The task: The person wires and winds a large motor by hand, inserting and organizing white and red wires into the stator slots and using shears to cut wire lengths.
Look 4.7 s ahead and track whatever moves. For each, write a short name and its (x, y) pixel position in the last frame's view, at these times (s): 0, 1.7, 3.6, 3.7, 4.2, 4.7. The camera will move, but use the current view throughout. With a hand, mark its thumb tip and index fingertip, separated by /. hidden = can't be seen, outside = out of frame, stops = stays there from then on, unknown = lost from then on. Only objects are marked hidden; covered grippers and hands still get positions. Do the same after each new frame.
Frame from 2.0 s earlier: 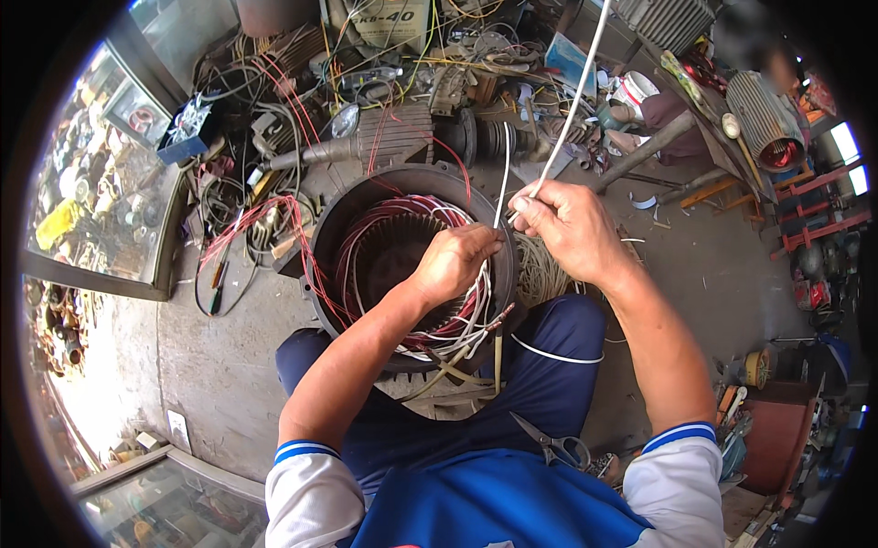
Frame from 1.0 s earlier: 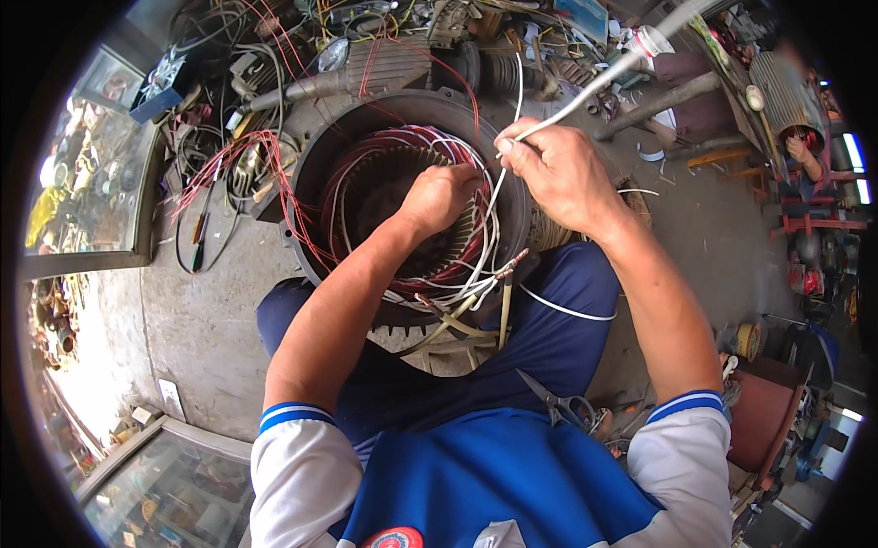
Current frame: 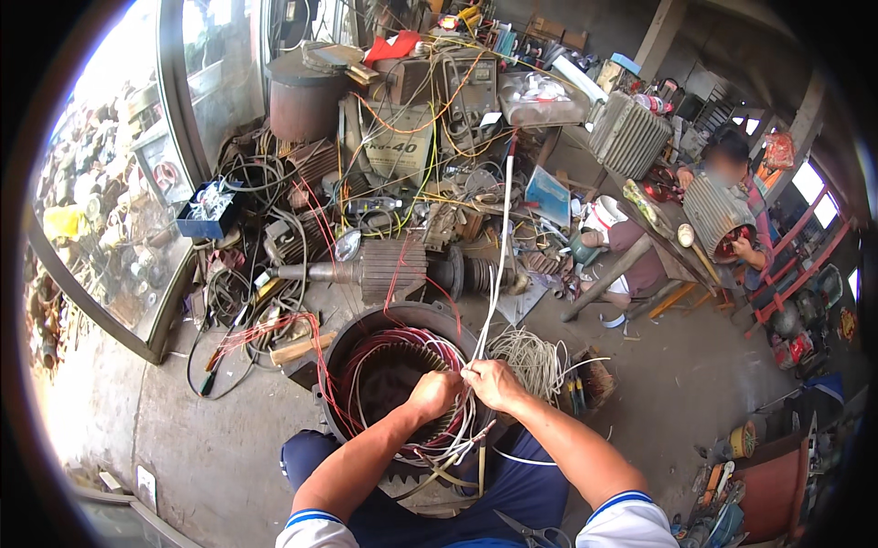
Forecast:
white insulating sleeve piece: (502, 253) (479, 316) (514, 319) stops
long white sleeving strand: (524, 460) (524, 460) (499, 385) (513, 387) (562, 353) (608, 369)
red wire lead: (513, 141) (520, 258) (562, 240) stops
left hand: (464, 386)/(459, 386) (461, 376)/(451, 376) (492, 396)/(499, 383) (496, 404)/(495, 402) (447, 337)/(445, 351) (425, 326)/(427, 339)
right hand: (464, 370)/(467, 374) (563, 150)/(552, 171) (525, 388)/(519, 379) (527, 388)/(521, 375) (675, 366)/(675, 365) (737, 396)/(743, 399)

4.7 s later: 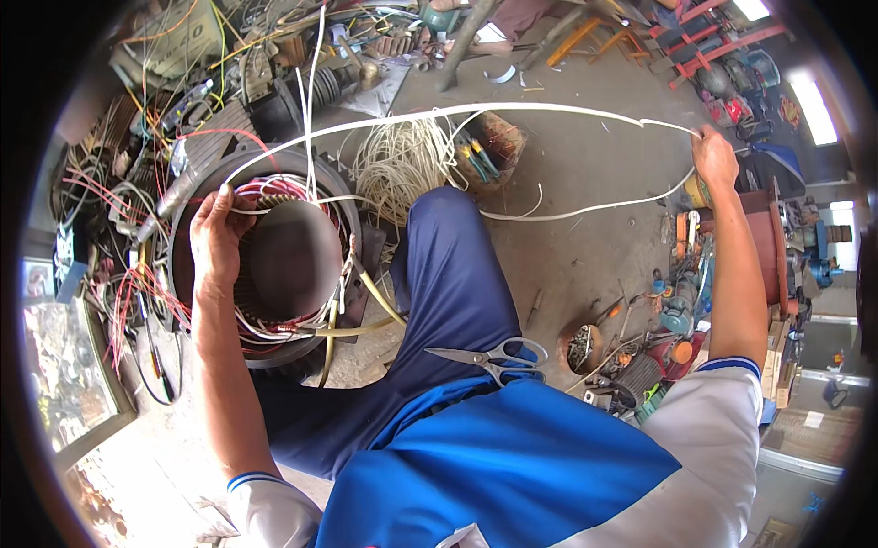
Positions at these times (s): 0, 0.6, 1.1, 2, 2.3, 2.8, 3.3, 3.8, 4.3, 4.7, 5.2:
long white sleeving strand: (480, 107) (631, 181) (544, 181) (393, 175) (309, 178) (299, 170) (297, 173) (304, 175) (324, 145) (301, 117) (301, 107)
left hand: (226, 183)/(238, 195) (614, 306)/(598, 238) (466, 267)/(458, 252) (329, 239)/(329, 225) (296, 238)/(298, 240) (293, 210)/(292, 198) (300, 202)/(287, 194) (300, 191)/(293, 191) (307, 203)/(306, 198) stops
right hand: (691, 131)/(699, 137) (706, 100)/(678, 84) (606, 150)/(599, 147) (414, 176)/(406, 163) (283, 184)/(279, 179) (280, 179)/(282, 173) (278, 182)/(276, 178) (280, 185)/(277, 180) (299, 117)/(301, 107) (251, 69)/(256, 62) (256, 44)/(257, 39)

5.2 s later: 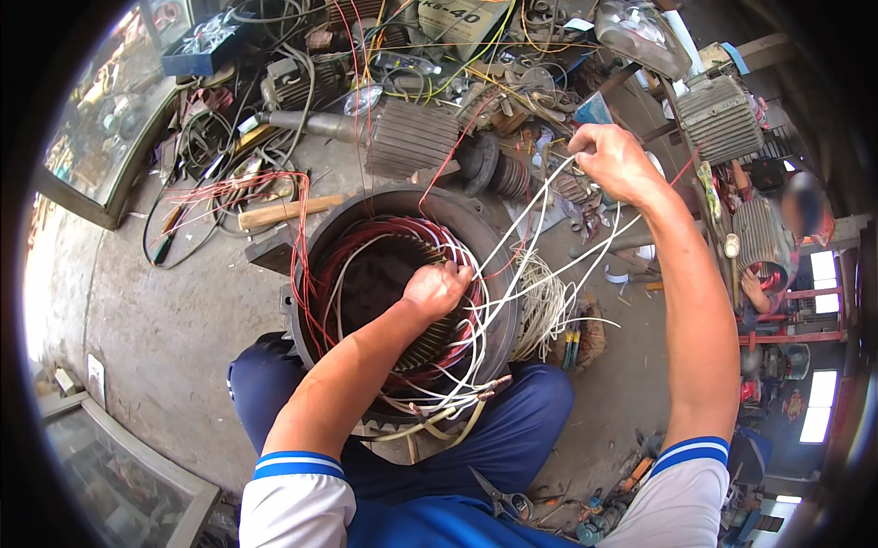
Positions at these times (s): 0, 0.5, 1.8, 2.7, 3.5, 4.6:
metal shears: (502, 499) (502, 499) (499, 487) (513, 473) (520, 508) (510, 504)
long white sleeving strand: (524, 212) (516, 193) (591, 409) (564, 392) (558, 404) (558, 404)
white insulating sleeve piece: hidden hidden hidden (565, 457) (610, 450) (624, 396)
red wire lead: (510, 253) (510, 253) (510, 253) (510, 253) (510, 253) (568, 288)
left hand: (455, 283)/(455, 278) (449, 277)/(449, 270) (569, 429)/(558, 423) (556, 464)/(563, 456) (503, 278)/(505, 266) (555, 285)/(561, 273)
right hand: (580, 157)/(577, 148) (593, 170)/(593, 165) (496, 520)/(516, 491) (510, 503)/(531, 487) (541, 480)/(517, 482) (558, 411)/(533, 393)

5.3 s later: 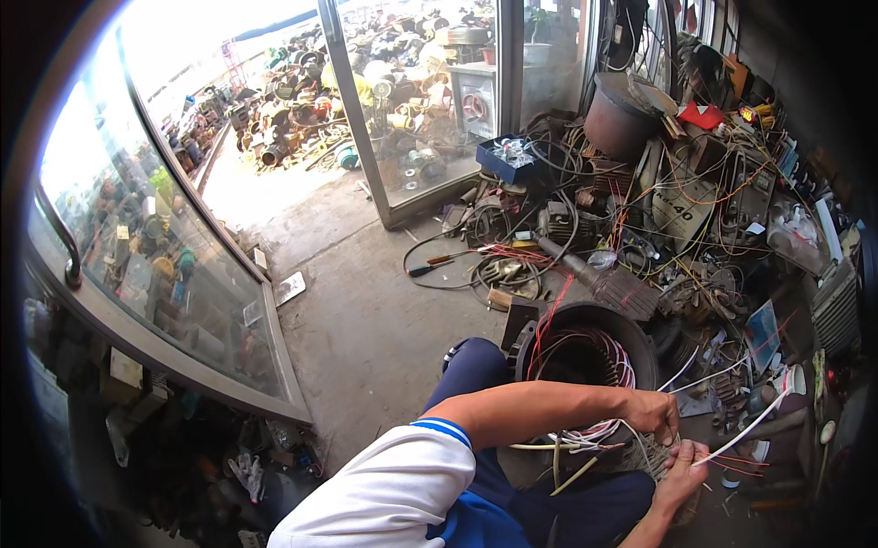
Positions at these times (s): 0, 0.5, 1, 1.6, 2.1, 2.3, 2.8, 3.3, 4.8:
white insulating sleeve piece: (745, 432) (747, 437) (790, 490) (716, 528) (714, 518) (727, 538) outside outside outside
red wire lead: (727, 463) (732, 476) (698, 471) (671, 495) (674, 484) (684, 490) (680, 499) stops
left hand: (664, 446)/(666, 445) (665, 451)/(670, 447) (686, 466)/(682, 464) (665, 493)/(679, 485) (672, 495)/(679, 487) (684, 491)/(670, 485) (680, 494)/(655, 487) (678, 494)/(646, 484) (668, 493)/(645, 479)
right hand: (690, 439)/(682, 447) (692, 445)/(685, 451) (721, 473)/(715, 478) (775, 515)/(773, 509) (690, 492)/(695, 486) (709, 510)/(713, 502) (712, 523)/(721, 517) (709, 524)/(715, 519) (701, 527)/(708, 522)

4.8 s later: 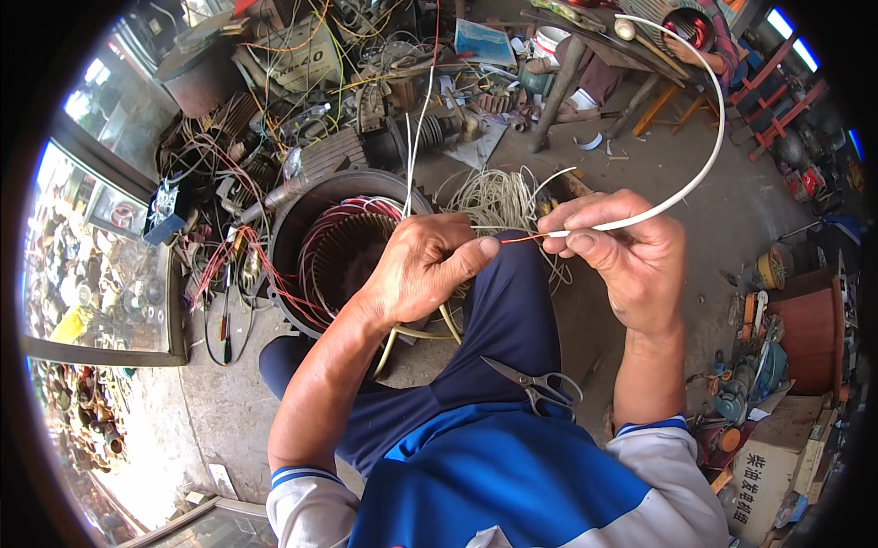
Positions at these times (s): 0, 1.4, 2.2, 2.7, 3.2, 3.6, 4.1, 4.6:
white insulating sleeve piece: (700, 175) (586, 97) (455, 73) (478, 106) (479, 130) (428, 116) (345, 146) (375, 171)
red wire lead: (521, 238) (434, 183) (376, 192) (382, 208) (384, 209) outside (333, 32) (365, 26)
left hand: (493, 248)/(461, 265) (430, 207)/(428, 198) (398, 214)/(396, 206) (406, 219)/(400, 220) (407, 216)/(399, 222) (403, 216)/(399, 216) (381, 196)/(368, 207) (391, 201)/(384, 211)
right hand: (567, 236)/(568, 221) (450, 171)/(454, 172) (375, 171)/(381, 171) (392, 198)/(396, 196) (394, 201)/(396, 199) (386, 197)/(392, 196) (273, 96)/(297, 101) (331, 73)/(340, 62)

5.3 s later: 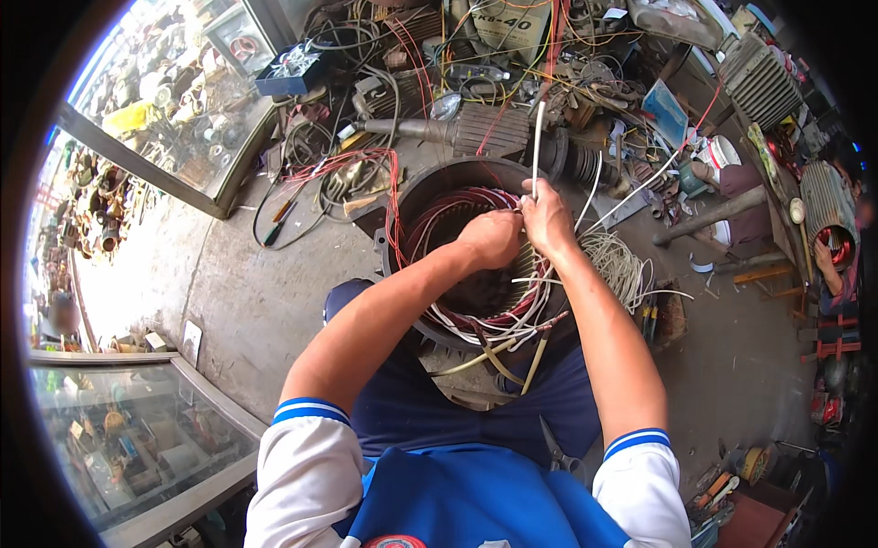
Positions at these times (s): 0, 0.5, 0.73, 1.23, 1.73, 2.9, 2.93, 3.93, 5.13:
white insulating sleeve piece: (536, 153) (553, 164) (553, 164) (553, 164) (553, 164) (553, 164) (553, 164) (546, 153) (485, 167)
red wire lead: (554, 48) (597, 63) (597, 63) (597, 63) (597, 63) (597, 63) (597, 63) hidden (419, 126)
bundle of red wires: (377, 153) (377, 153) (377, 153) (377, 153) (377, 153) (377, 153) (377, 153) (431, 148) (379, 148)
left hand: (516, 234)/(513, 230) (367, 193)/(367, 186) (344, 227)/(342, 219) (365, 231)/(360, 244) (363, 236)/(351, 256) (386, 190)/(387, 180) (389, 183)/(390, 173) (427, 196)/(439, 174) (438, 172)/(435, 148)
right hand: (521, 197)/(528, 183) (556, 224)/(572, 196) (619, 294)/(635, 272) (610, 325)/(618, 318) (610, 325)/(616, 317) (583, 296)/(596, 271) (573, 286)/(589, 256) (537, 183)/(545, 168) (532, 194)/(525, 192)

